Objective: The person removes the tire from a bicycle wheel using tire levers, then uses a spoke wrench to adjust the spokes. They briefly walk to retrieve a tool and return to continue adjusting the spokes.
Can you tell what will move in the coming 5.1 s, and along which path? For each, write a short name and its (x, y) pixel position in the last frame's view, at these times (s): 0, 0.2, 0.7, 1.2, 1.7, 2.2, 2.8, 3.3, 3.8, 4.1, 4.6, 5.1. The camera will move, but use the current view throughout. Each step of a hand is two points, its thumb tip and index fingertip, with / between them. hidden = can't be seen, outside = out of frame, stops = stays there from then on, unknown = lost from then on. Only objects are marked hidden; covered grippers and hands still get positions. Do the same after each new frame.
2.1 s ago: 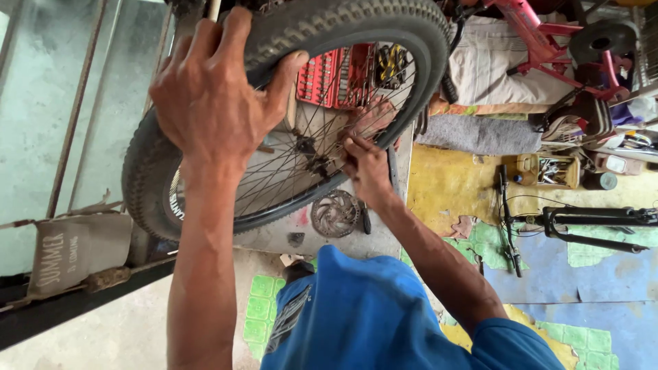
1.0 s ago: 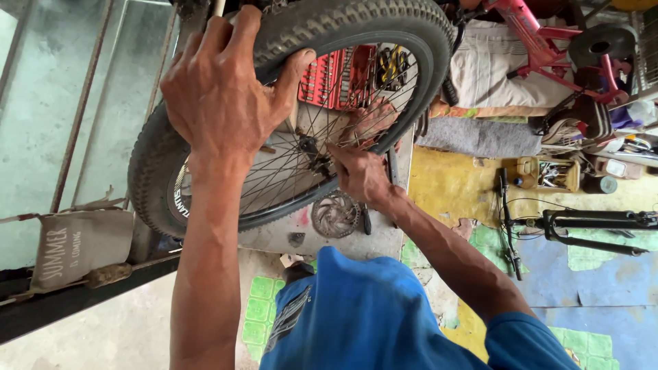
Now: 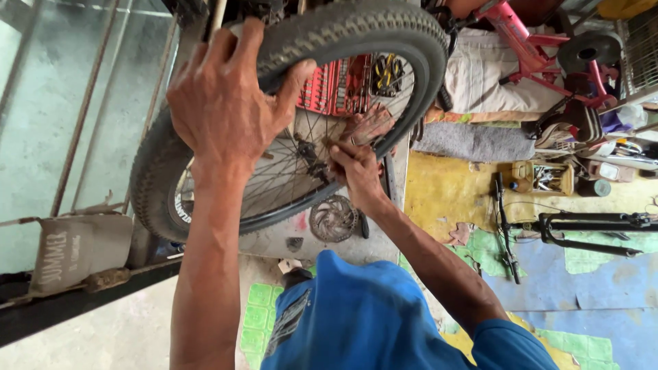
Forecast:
left hand: (306, 66)/(257, 31) (304, 66)/(254, 27) (309, 69)/(259, 26) (311, 63)/(261, 21) (307, 64)/(258, 16) (307, 69)/(262, 19) (306, 73)/(259, 29) (305, 71)/(256, 36) (308, 67)/(259, 29) (309, 66)/(259, 25) (311, 70)/(265, 26) (320, 67)/(270, 20)
right hand: (330, 154)/(323, 146) (332, 157)/(327, 149) (336, 170)/(321, 150) (338, 170)/(317, 155) (350, 171)/(323, 155) (331, 168)/(320, 159) (342, 170)/(323, 159) (340, 167)/(326, 159) (346, 157)/(340, 146) (333, 163)/(329, 153) (342, 161)/(333, 151) (342, 160)/(321, 147)

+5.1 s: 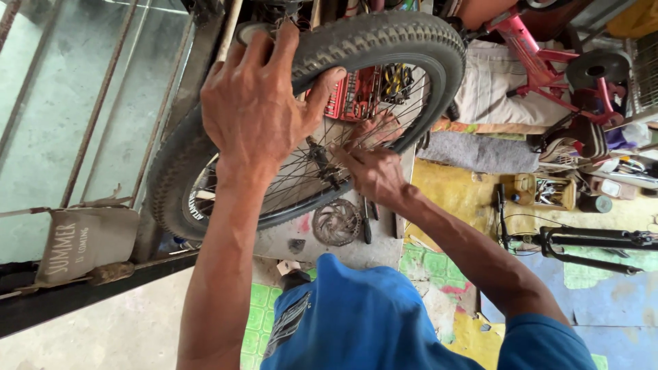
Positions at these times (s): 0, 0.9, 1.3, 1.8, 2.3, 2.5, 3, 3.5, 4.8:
bicycle wheel with black knobby tire: (307, 129) (303, 126) (307, 125) (301, 121) (291, 119) (293, 123) (293, 119) (297, 120) (267, 101)
small flat silver wrench: hidden hidden hidden hidden (368, 200) (365, 206) (342, 220) stops
left hand: (338, 72)/(292, 23) (318, 72)/(275, 28) (321, 70)/(274, 29) (301, 62)/(252, 27) (276, 48)/(232, 5) (283, 47)/outside (274, 51)/(234, 10) (284, 49)/(239, 16) (227, 2)/outside
right hand: (350, 164)/(329, 150) (345, 166)/(323, 153) (357, 172)/(332, 160) (362, 182)/(350, 163) (367, 203)/(373, 196) (359, 210)/(362, 204) (338, 225)/(344, 208) (354, 224)/(356, 218) (370, 215)/(371, 207)

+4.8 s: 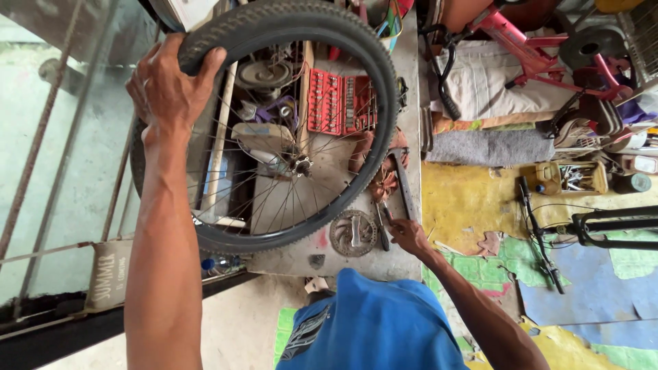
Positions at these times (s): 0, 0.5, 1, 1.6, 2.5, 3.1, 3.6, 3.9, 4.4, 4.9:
bicycle wheel with black knobby tire: (265, 129) (253, 134) (244, 138) (283, 135) (283, 135) hidden hidden hidden hidden hidden
right hand: (383, 224)/(384, 216) (412, 227)/(415, 220) (427, 204)/(428, 197) (447, 166)/(454, 151) (625, 322)/(638, 320) outside outside outside outside outside

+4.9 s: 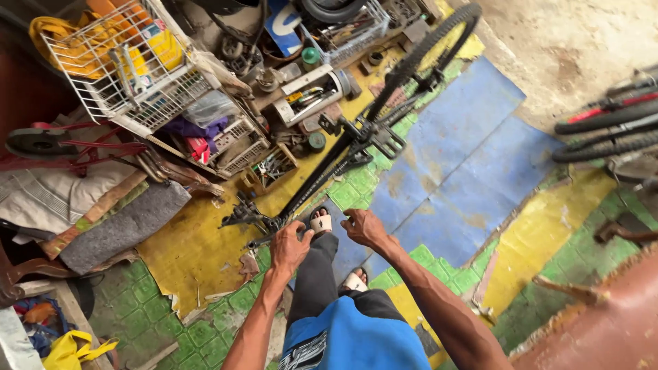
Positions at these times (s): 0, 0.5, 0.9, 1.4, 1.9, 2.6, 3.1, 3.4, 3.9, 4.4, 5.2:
left hand: (311, 231)/(302, 226) (264, 145)/(249, 136) (206, 101)/(186, 84) (208, 104)/(173, 75) (191, 104)/(169, 85) (133, 154)/(122, 154) (156, 129)/(151, 117) (158, 132)/(155, 114) (153, 147)/(141, 129) (162, 146)/(143, 127) (195, 103)/(173, 79)
right hand: (343, 222)/(345, 212) (310, 157)/(313, 147) (300, 134)/(304, 128) (302, 113)/(303, 112) (283, 94)/(285, 104) (281, 112)/(291, 109) (289, 115)/(296, 113) (286, 103)/(287, 100) (293, 97)/(292, 100) (293, 99)/(293, 101) (289, 98)/(286, 101)

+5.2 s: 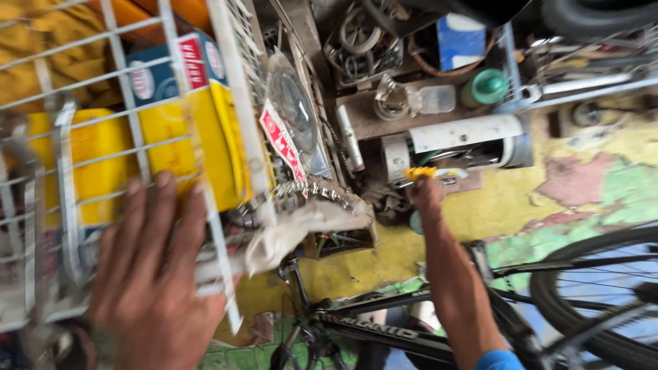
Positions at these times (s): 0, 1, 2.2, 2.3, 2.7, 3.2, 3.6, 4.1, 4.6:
wire brush with yellow handle: (432, 174) outside outside outside outside outside outside outside outside
left hand: (236, 245)/(194, 194) outside outside outside outside outside outside outside outside
right hand: (420, 158)/(412, 161) outside outside outside outside outside outside outside outside

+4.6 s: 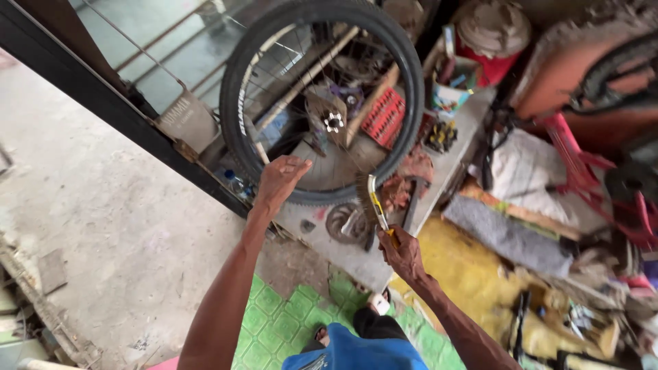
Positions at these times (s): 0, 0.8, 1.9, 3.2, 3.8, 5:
bicycle wheel with black knobby tire: (322, 103) (321, 109) (333, 117) (355, 126) stops
wire brush with yellow handle: (381, 218) (396, 179) (387, 155) (385, 169) (406, 166) (398, 177)
left hand: (309, 164)/(300, 163) (302, 63)/(275, 23) (313, 43)/(299, 25) (359, 65)/(336, 41) stops
right hand: (379, 234)/(380, 239) (396, 193)/(401, 192) (391, 168)/(395, 158) (399, 172)/(397, 164) (412, 171)/(414, 165) (403, 184)/(410, 171)

